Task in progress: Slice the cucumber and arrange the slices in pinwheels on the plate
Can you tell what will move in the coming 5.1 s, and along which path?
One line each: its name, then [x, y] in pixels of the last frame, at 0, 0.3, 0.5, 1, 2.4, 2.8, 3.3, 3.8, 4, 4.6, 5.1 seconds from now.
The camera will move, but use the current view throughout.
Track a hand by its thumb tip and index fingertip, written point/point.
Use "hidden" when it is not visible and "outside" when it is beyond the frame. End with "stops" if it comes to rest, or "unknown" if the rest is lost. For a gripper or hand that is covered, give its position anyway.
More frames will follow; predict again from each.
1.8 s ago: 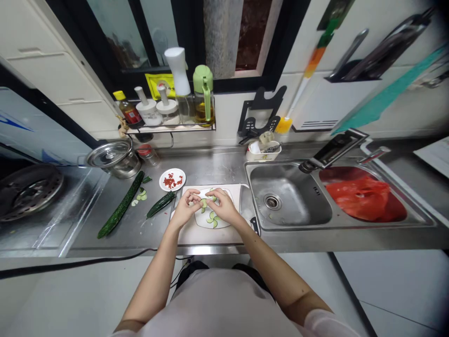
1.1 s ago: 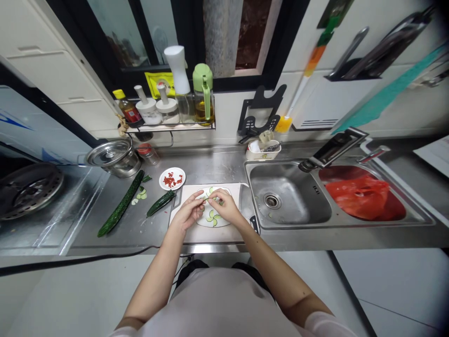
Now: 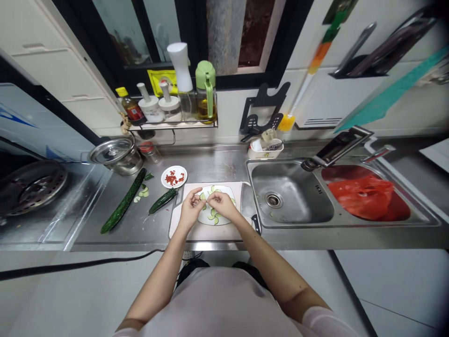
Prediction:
left hand: [207, 200]/[202, 189] [203, 199]/[200, 196] [200, 201]/[198, 197] [199, 203]/[200, 201] stops
right hand: [208, 200]/[208, 202] [208, 200]/[206, 202] [207, 200]/[205, 201] [206, 200]/[205, 200] [206, 199]/[206, 200] [206, 200]/[206, 200] [210, 199]/[209, 199] [209, 199]/[210, 197] [209, 199]/[211, 197] [211, 200]/[212, 201] [228, 201]/[227, 205]

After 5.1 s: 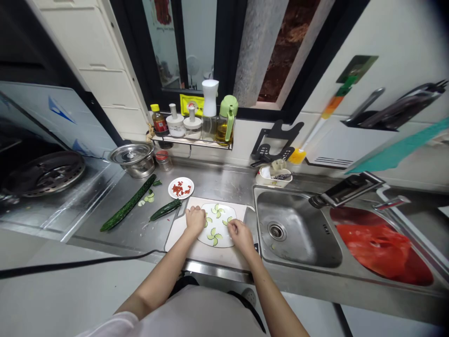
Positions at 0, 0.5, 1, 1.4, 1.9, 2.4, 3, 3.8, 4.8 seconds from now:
small red chili piece: hidden hidden hidden [174, 184] [186, 183] [214, 191] [216, 196] [217, 207] [217, 207]
left hand: [203, 215]/[204, 218] [194, 207]/[194, 207] [170, 184]/[173, 182] [174, 183]/[175, 184] [188, 182]/[185, 182] [215, 191]/[211, 187] [215, 195]/[213, 192] [216, 208]/[214, 207] [217, 209]/[215, 207]
right hand: [230, 223]/[228, 227] [240, 228]/[238, 232] [236, 226]/[234, 229] [237, 228]/[235, 230] [233, 220]/[232, 223] [219, 193]/[217, 194] [221, 197]/[219, 198] [219, 209]/[219, 211] [220, 208]/[220, 210]

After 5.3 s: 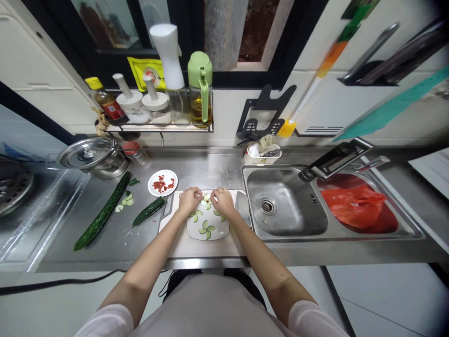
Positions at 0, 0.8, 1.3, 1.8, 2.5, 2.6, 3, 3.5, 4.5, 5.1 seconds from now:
small red chili piece: hidden hidden hidden [163, 183] [203, 199] [210, 201] [220, 209] [221, 212] stops
left hand: [202, 196]/[201, 195] [188, 220]/[186, 218] [181, 223]/[179, 221] [182, 221]/[181, 221] [194, 202]/[196, 205] [198, 204]/[199, 206] [212, 210]/[211, 210] [217, 211]/[217, 212] [218, 211]/[218, 214] [216, 208]/[216, 208]
right hand: [212, 196]/[211, 198] [165, 186]/[164, 188] [158, 187]/[157, 187] [162, 182]/[161, 184] [204, 200]/[203, 202] [211, 201]/[211, 203] [221, 209]/[221, 210] [221, 211]/[222, 213] [224, 210]/[224, 212] [230, 209]/[229, 210]

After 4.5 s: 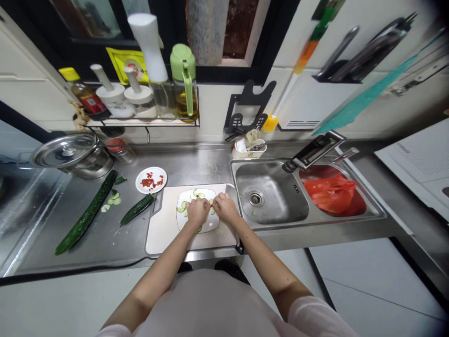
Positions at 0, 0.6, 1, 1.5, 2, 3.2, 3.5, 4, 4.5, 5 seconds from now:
small red chili piece: hidden hidden hidden hidden hidden [152, 179] [169, 173] [197, 207] [199, 219] [196, 221]
left hand: [208, 204]/[208, 207] [206, 201]/[206, 201] [193, 209]/[193, 208] [181, 216]/[182, 215] [177, 217]/[178, 216] [171, 219]/[171, 217] [174, 216]/[175, 215] [181, 213]/[182, 213] [190, 220]/[190, 219] [192, 221]/[191, 219]
right hand: [214, 203]/[214, 205] [220, 201]/[219, 202] [222, 201]/[221, 204] [196, 189]/[194, 189] [159, 186]/[158, 187] [154, 177]/[153, 178] [166, 173]/[166, 175] [199, 206]/[198, 209] [201, 219]/[200, 221] [198, 220]/[198, 223]

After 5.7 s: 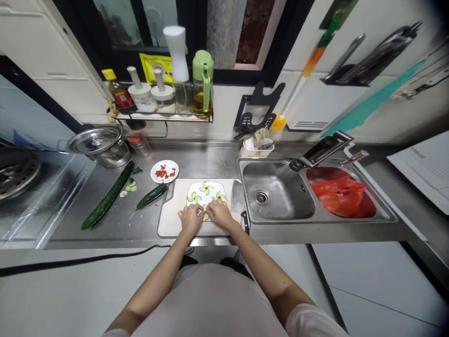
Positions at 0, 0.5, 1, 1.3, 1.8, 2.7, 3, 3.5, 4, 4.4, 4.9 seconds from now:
left hand: [203, 211]/[202, 211] [202, 210]/[202, 210] [204, 210]/[202, 209] [204, 210]/[203, 210] [202, 208]/[203, 208] [189, 207]/[190, 205] [186, 207]/[187, 205] [185, 207]/[186, 205] stops
right hand: [208, 210]/[208, 212] [209, 208]/[209, 211] [207, 209]/[208, 211] [208, 209]/[208, 211] [210, 199]/[209, 201] [171, 176]/[171, 177] [169, 175]/[170, 175] [170, 173]/[170, 175] [169, 172]/[166, 174] [166, 173]/[163, 174] [166, 172]/[167, 174]

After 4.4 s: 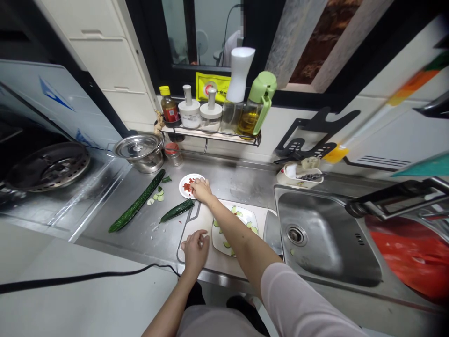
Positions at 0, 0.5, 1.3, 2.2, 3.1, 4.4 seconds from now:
small red chili piece: hidden [195, 186] [203, 185] [223, 227] [227, 222] [220, 223]
left hand: [206, 237]/[207, 233] [207, 236]/[208, 233] [211, 233]/[211, 230] [222, 230]/[221, 230] [214, 222]/[213, 221] [218, 222]/[217, 220]
right hand: [194, 190]/[190, 189] [194, 188]/[194, 190] [203, 185]/[201, 186] [226, 228]/[224, 231] [229, 221]/[227, 224] [223, 223]/[222, 224]

